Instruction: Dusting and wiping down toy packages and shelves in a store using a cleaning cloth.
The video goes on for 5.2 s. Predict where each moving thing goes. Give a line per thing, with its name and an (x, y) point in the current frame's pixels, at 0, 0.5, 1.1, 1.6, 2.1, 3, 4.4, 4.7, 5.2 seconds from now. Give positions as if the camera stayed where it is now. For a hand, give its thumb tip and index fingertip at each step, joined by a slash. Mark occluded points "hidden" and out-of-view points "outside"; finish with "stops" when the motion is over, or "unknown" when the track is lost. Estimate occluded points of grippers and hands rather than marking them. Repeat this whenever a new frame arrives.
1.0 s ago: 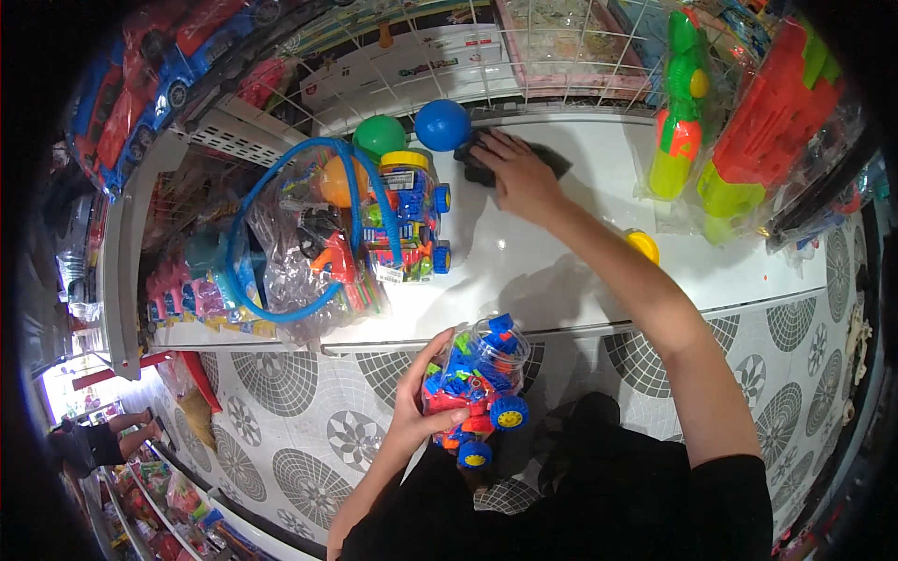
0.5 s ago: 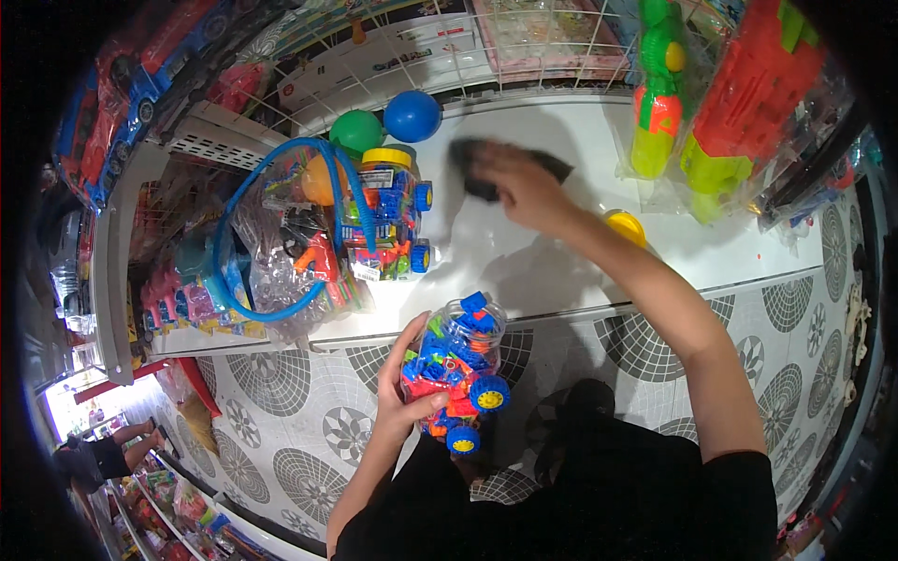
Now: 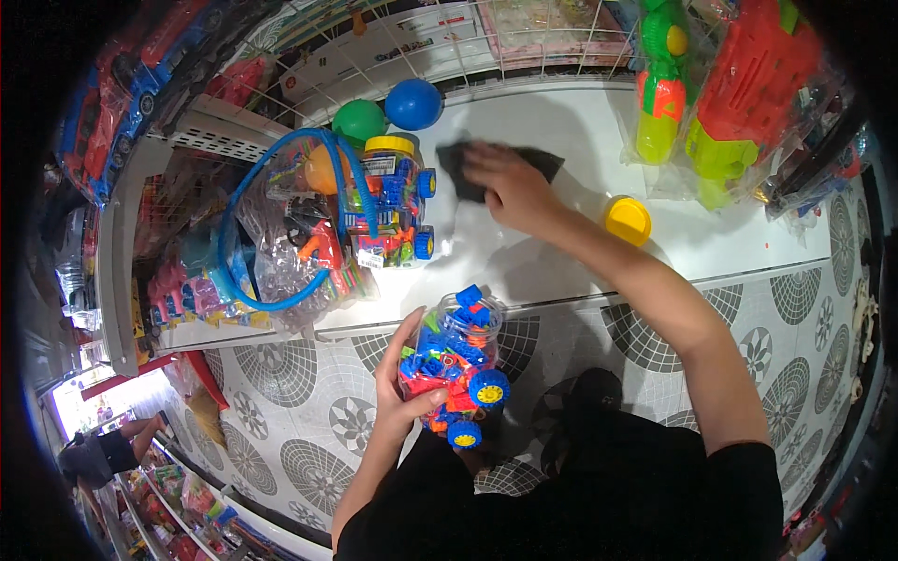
dark cleaning cloth: (494, 170) (597, 217) (619, 205) (619, 206) (618, 206) (620, 207) (636, 216) stops
open clear wheeled jar of building blocks: (453, 362) (450, 285) (519, 201) (524, 213) (514, 201) (514, 227) (528, 252) (514, 247) (497, 238)
long blue building block: hidden hidden hidden hidden hidden hidden (611, 208) (535, 319) hidden
long blue building block: hidden hidden hidden hidden hidden hidden (541, 184) (515, 176) (528, 173)
left hand: (449, 392)/(421, 313) (450, 315)/(410, 211) (531, 204)/(508, 138) (535, 220)/(526, 147) (532, 210)/(524, 139) (521, 242)/(515, 169) (508, 243)/(519, 181) (511, 171)/(483, 164) (541, 157)/(518, 164)
right hand: (499, 188)/(474, 165) (600, 245)/(582, 210) (620, 233)/(608, 196) (616, 229)/(608, 197) (614, 228)/(608, 196) (618, 227)/(610, 196) (616, 225)/(617, 208) (553, 312)/(546, 298) (500, 303)/(481, 284)

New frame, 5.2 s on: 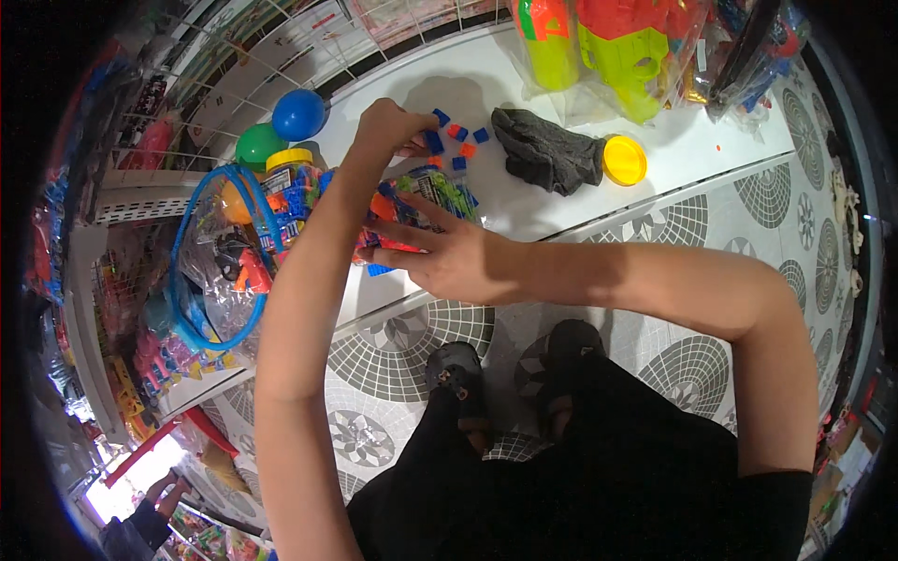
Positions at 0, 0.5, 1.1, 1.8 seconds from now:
open clear wheeled jar of building blocks: (411, 215) (408, 132) (367, 104) (367, 104)
long blue building block: hidden hidden (326, 95) (393, 66)
long blue building block: (432, 140) (354, 35) (372, 218) (440, 209)
left hand: (440, 120)/(422, 135) (323, 31)/(332, 36) (359, 234)/(350, 217) (421, 193)/(377, 141)
right hand: (429, 280)/(404, 266) (359, 204)/(369, 199) (345, 95)/(346, 82) (413, 62)/(414, 63)

